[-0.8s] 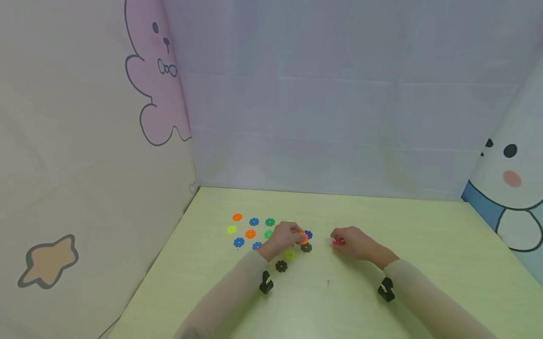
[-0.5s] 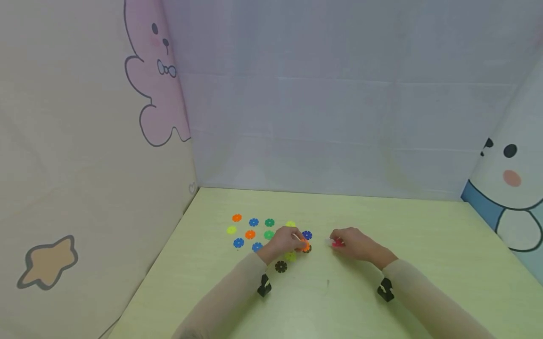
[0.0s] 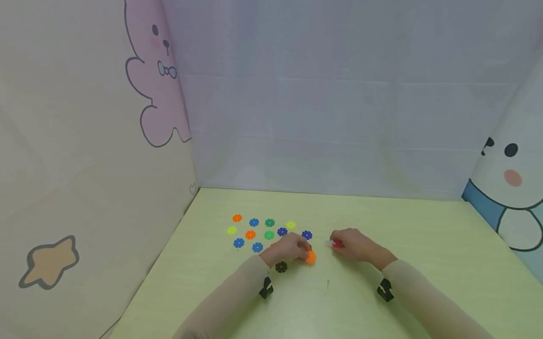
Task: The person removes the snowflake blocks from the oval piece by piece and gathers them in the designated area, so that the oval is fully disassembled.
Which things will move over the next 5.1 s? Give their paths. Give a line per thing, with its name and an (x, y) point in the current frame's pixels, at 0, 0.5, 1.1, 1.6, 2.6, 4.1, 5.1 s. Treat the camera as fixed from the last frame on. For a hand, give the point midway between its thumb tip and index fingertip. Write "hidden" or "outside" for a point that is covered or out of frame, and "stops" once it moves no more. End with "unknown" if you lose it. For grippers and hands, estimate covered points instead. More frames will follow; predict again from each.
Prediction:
white snowflake block: (328, 243) (329, 243) (329, 243) (328, 244) (317, 240) (314, 239) (312, 241)
pink snowflake block: (337, 245) (337, 245) (337, 245) (337, 246) (324, 242) (322, 240) (332, 240)
left hand: (309, 255) (308, 260) (308, 261) (306, 258) (311, 242) stops
right hand: (332, 247) (331, 247) (331, 248) (331, 249) (318, 245) (317, 244) (329, 243)

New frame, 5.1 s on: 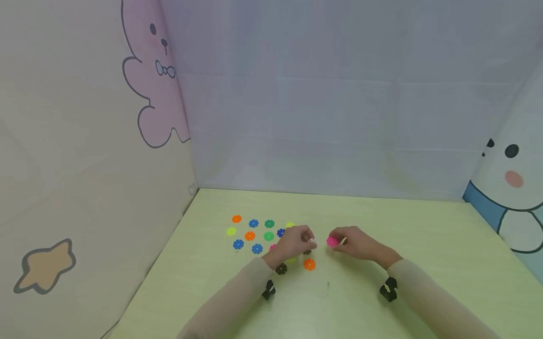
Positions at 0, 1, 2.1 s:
white snowflake block: (312, 243) (321, 250) (323, 249)
pink snowflake block: (333, 242) (347, 244) (350, 247)
right hand: (329, 245) (345, 245) (348, 250)

